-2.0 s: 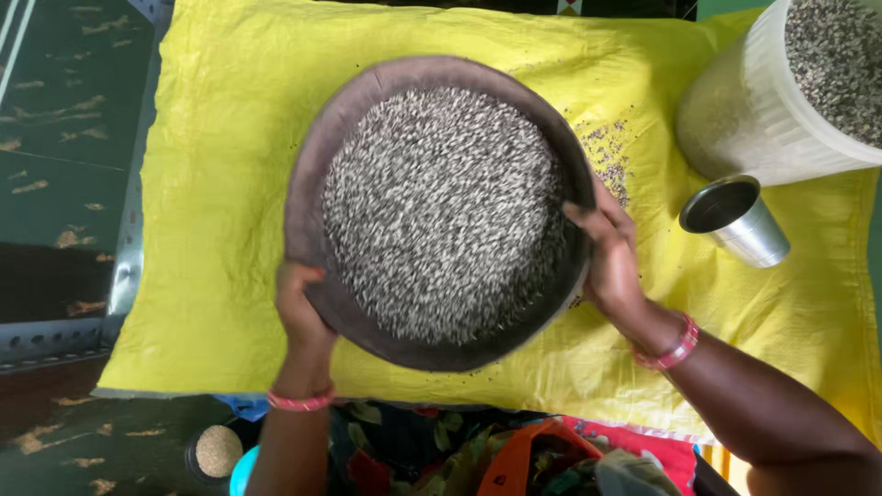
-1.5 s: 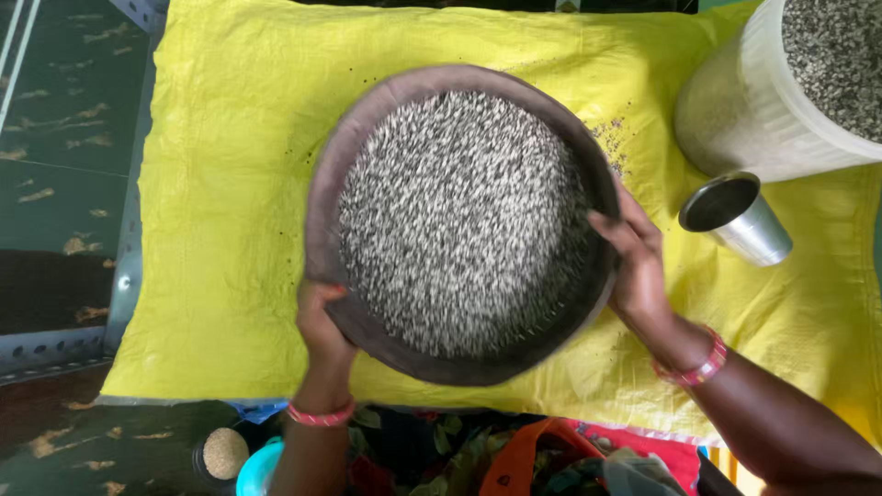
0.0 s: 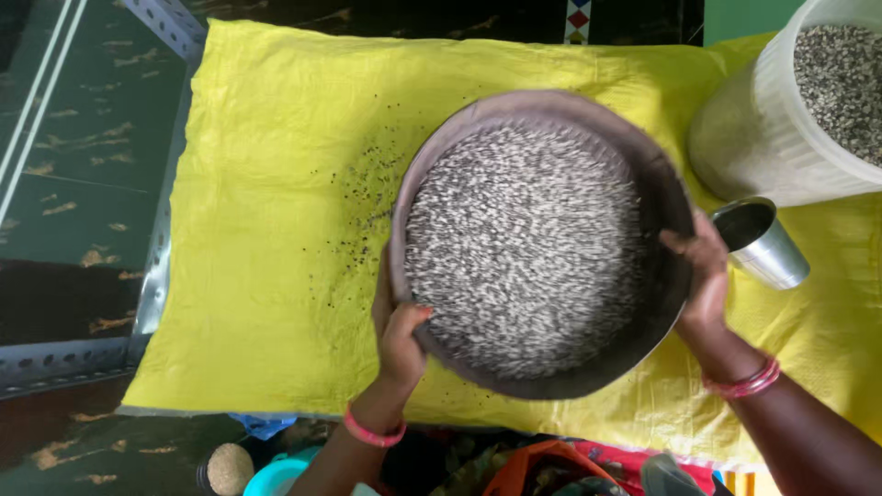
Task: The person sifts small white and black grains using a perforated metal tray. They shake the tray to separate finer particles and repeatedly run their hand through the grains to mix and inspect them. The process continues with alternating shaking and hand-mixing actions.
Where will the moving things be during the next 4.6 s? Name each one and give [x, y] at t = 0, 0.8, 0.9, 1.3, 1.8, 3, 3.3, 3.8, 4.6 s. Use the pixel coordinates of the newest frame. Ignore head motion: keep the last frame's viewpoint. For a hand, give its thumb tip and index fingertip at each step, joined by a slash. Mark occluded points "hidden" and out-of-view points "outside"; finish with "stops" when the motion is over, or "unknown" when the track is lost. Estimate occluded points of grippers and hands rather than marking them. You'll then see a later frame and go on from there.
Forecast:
round perforated metal sieve tray of grains: [542, 244] [491, 233] [551, 245] [514, 204] [513, 206] stops
left hand: [408, 300]/[388, 239] [354, 261]/[364, 233] [412, 282]/[411, 236] [372, 261]/[378, 243] [386, 253]/[389, 210] [390, 259]/[389, 207] [390, 258]/[391, 207] stops
right hand: [665, 229]/[659, 179] [626, 235]/[631, 179] [676, 222]/[668, 174] [647, 217]/[652, 173] [640, 208]/[651, 167] [442, 205]/[433, 144] [472, 339]/[436, 311] [545, 185]/[538, 129] [523, 307]/[483, 301]

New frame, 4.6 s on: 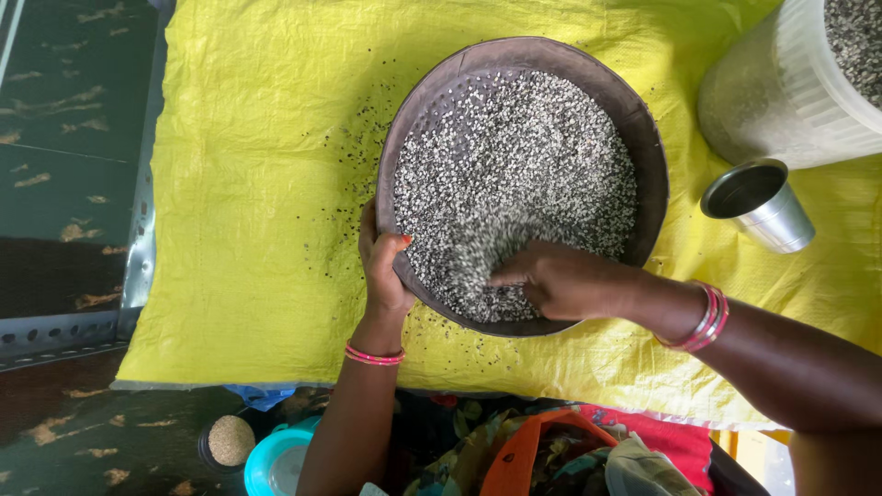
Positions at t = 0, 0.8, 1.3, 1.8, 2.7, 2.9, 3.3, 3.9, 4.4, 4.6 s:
round perforated metal sieve tray of grains: [522, 186] [507, 177] [477, 178] [451, 179] [524, 173] [514, 174] stops
left hand: [398, 237]/[393, 188] [416, 234]/[418, 177] unknown
right hand: [535, 283]/[494, 280] [445, 233]/[434, 183] [531, 202]/[528, 197] [535, 226]/[523, 198] [522, 231]/[476, 206] [558, 147]/[523, 111] [482, 103]/[496, 50] [533, 272]/[489, 265] [560, 139]/[534, 88] [585, 181]/[564, 129]

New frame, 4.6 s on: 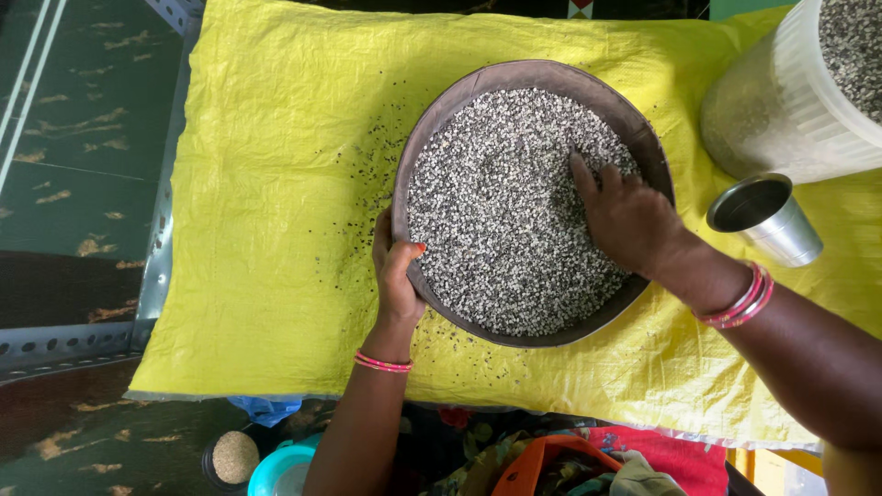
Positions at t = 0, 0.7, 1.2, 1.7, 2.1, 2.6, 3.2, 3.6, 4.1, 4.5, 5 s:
right hand: [598, 206]/[578, 156] [547, 318]/[513, 315] [557, 133]/[560, 91] [441, 279]/[426, 224] [567, 264]/[528, 267] [563, 243]/[562, 203] [569, 329]/[525, 325] [532, 218]/[496, 189] [657, 184]/[693, 142] [679, 153]/[699, 154] outside

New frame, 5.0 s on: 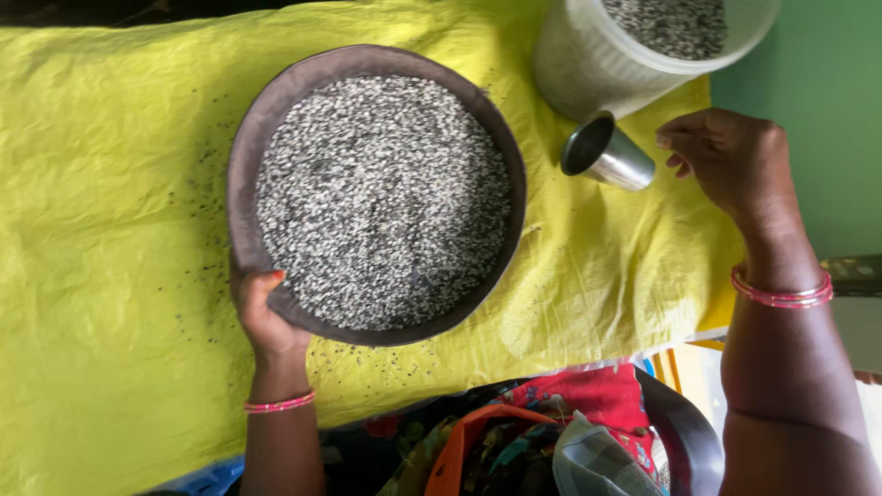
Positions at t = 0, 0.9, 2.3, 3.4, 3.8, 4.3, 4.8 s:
right hand: [670, 135]/[671, 129] [708, 139]/[719, 123] [314, 313]/[272, 254] [314, 313]/[273, 265] [429, 247]/[403, 256] [324, 175]/[276, 134] [398, 255]/[377, 210]

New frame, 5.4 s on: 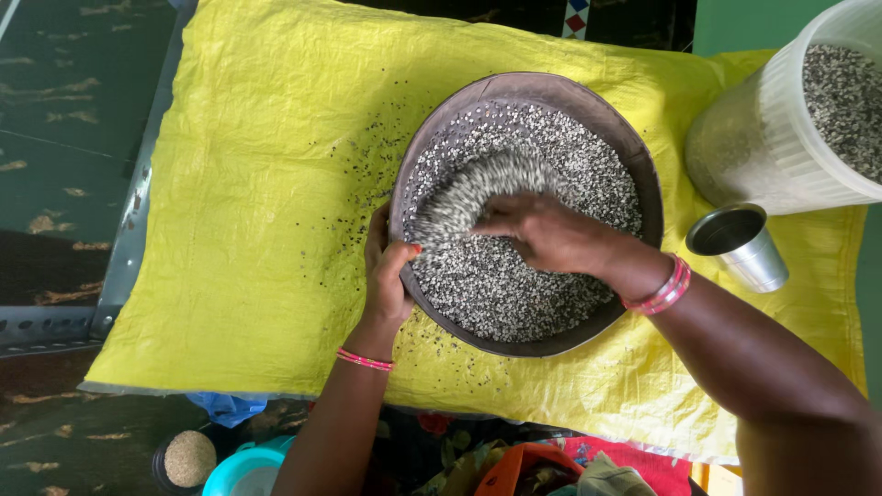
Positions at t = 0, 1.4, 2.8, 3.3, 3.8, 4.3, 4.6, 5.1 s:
right hand: [512, 231]/[471, 231] [552, 189]/[519, 180] [548, 188]/[508, 168] [436, 202]/[443, 141] [566, 276]/[525, 272] [586, 272]/[575, 248] [546, 272]/[511, 249] [509, 288]/[458, 268]

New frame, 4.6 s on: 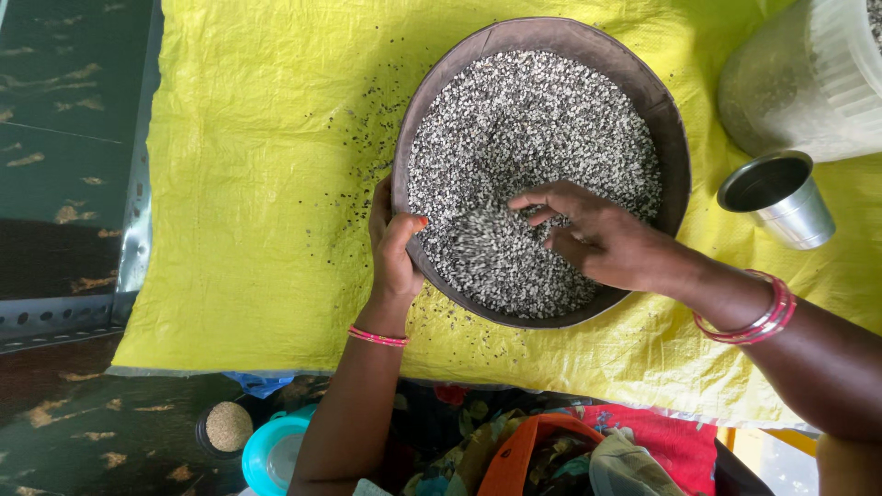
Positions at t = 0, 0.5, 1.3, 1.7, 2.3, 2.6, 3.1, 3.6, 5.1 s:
right hand: [559, 245]/[522, 220] [520, 262]/[466, 242] [429, 236]/[418, 181] [565, 228]/[529, 235] [618, 243]/[586, 243] [522, 278]/[485, 289] [511, 127]/[515, 63] [481, 292]/[441, 255] [462, 176]/[444, 100]

